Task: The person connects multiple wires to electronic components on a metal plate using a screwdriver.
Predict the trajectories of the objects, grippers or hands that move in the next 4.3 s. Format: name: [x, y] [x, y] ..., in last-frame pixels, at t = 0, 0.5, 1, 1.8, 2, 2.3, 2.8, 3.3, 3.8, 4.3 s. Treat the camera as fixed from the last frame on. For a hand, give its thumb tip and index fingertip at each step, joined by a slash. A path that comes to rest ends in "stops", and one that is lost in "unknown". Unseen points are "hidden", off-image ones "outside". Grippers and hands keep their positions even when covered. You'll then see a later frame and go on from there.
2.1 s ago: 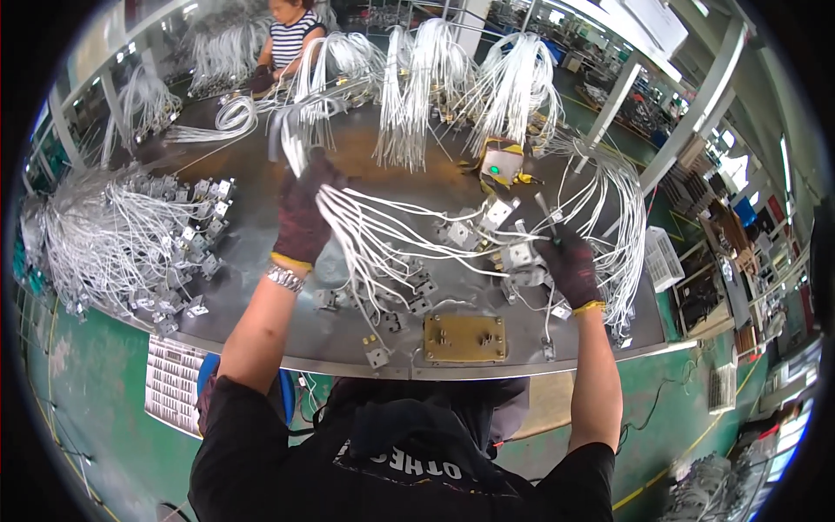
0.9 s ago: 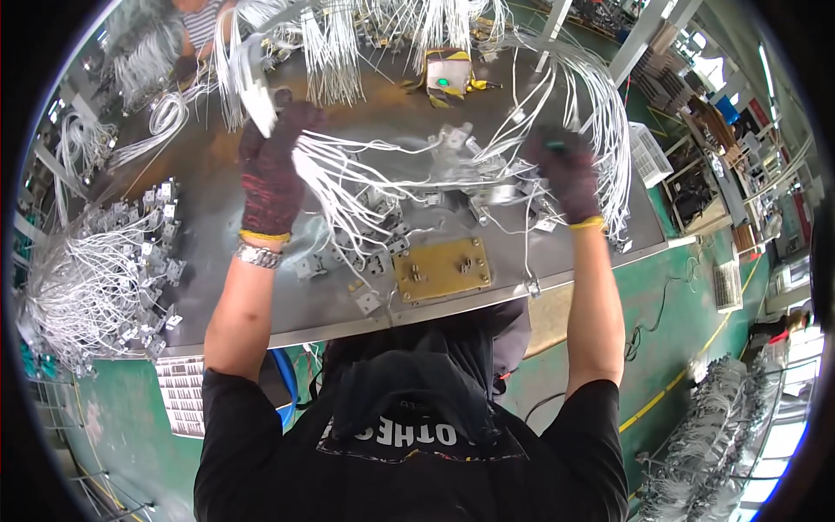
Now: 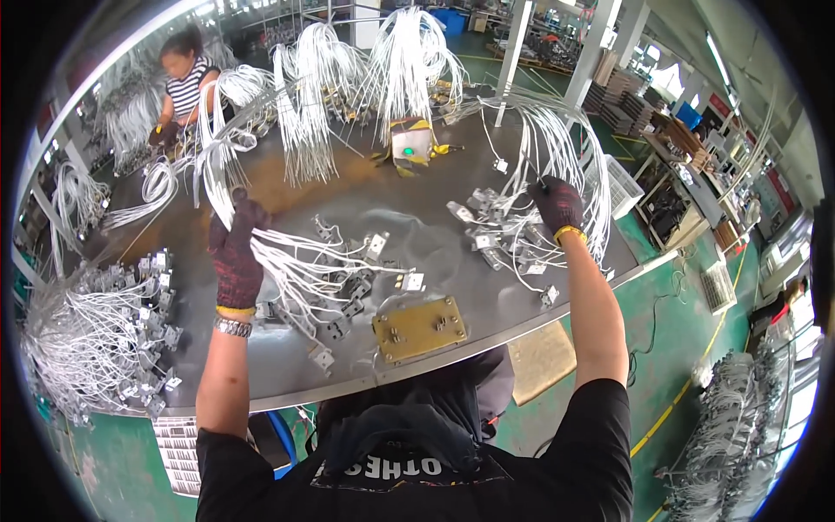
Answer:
tied white wire bundle with metal sockets: [287, 265] [349, 247] [306, 265] [310, 267] [318, 256] [342, 253] [343, 251] [356, 249] [353, 253] [352, 256]
loose white wire bundle with metal sockets: [548, 176] [564, 205] stops
screwdriver: [538, 187] [490, 205] [493, 279] [467, 298] [463, 299] [464, 299] [459, 302] [465, 300] [433, 341] [441, 324]
left hand: [246, 205]/[248, 196] [316, 166]/[322, 147] [252, 250]/[245, 239] [376, 283]/[374, 246] [392, 265]/[389, 233] [416, 267]/[407, 231] [412, 260]/[405, 234] [379, 372]/[388, 319] [367, 357]/[373, 333] [405, 327]/[395, 300]
right hand: [531, 189]/[540, 187] [490, 219]/[494, 208] [481, 294]/[483, 292] [461, 313]/[467, 302] [458, 313]/[463, 302] [459, 313]/[463, 302] [456, 316]/[461, 303] [458, 314]/[464, 301] [428, 355]/[432, 343] [417, 349]/[421, 332]

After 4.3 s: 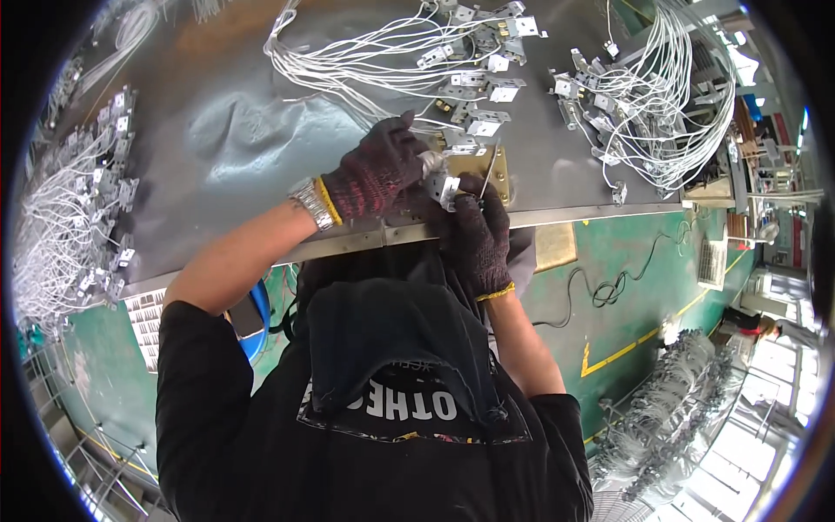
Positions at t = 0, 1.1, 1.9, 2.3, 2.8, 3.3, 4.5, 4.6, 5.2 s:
screwdriver: [487, 180] [466, 172] [473, 207] [467, 194] [478, 197] [487, 161] stops
left hand: [432, 170]/[425, 133] [420, 162]/[434, 147] [449, 172]/[448, 139] [450, 190]/[453, 164] [451, 195]/[452, 162] [396, 222]/[391, 183] [422, 201]/[417, 143] [423, 201]/[417, 143] [418, 203]/[429, 151]
right hand: [449, 205]/[458, 183] [448, 189]/[451, 176] [499, 238]/[490, 210] [490, 231]/[481, 206] [500, 229]/[495, 200] [468, 184]/[464, 172] [452, 184]/[460, 181] stops

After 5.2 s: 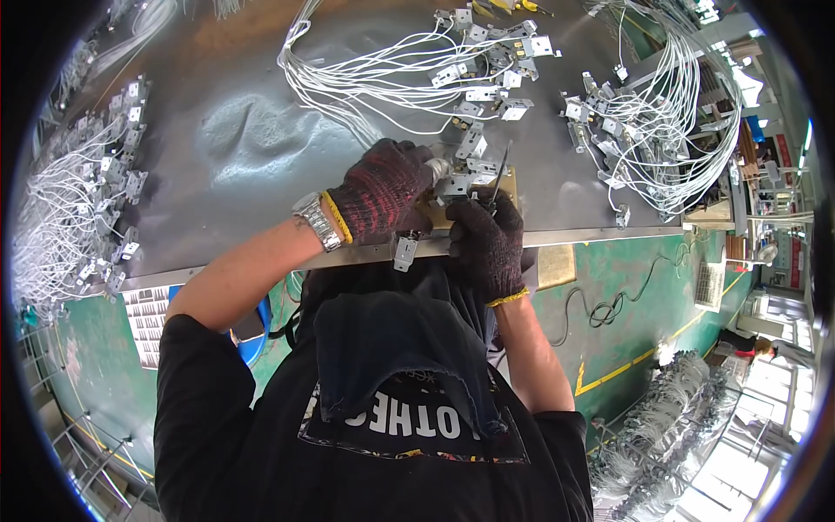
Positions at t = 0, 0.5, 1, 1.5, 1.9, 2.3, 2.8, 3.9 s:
screwdriver: [497, 185] [478, 184] [442, 193] [483, 218] [474, 219] [468, 214] [480, 227] [514, 168]
left hand: [425, 219]/[437, 167] [423, 225]/[432, 173] [437, 207]/[446, 173] [444, 213]/[449, 178] [457, 188]/[451, 173] [456, 207]/[459, 173] [452, 205]/[445, 173] [415, 257]/[391, 226]
right hand: [461, 204]/[465, 198] [455, 205]/[464, 199] [437, 215]/[446, 203] [502, 251]/[498, 221] [496, 253]/[489, 229] [492, 247]/[483, 222] [490, 260]/[493, 222] [492, 191]/[498, 166]

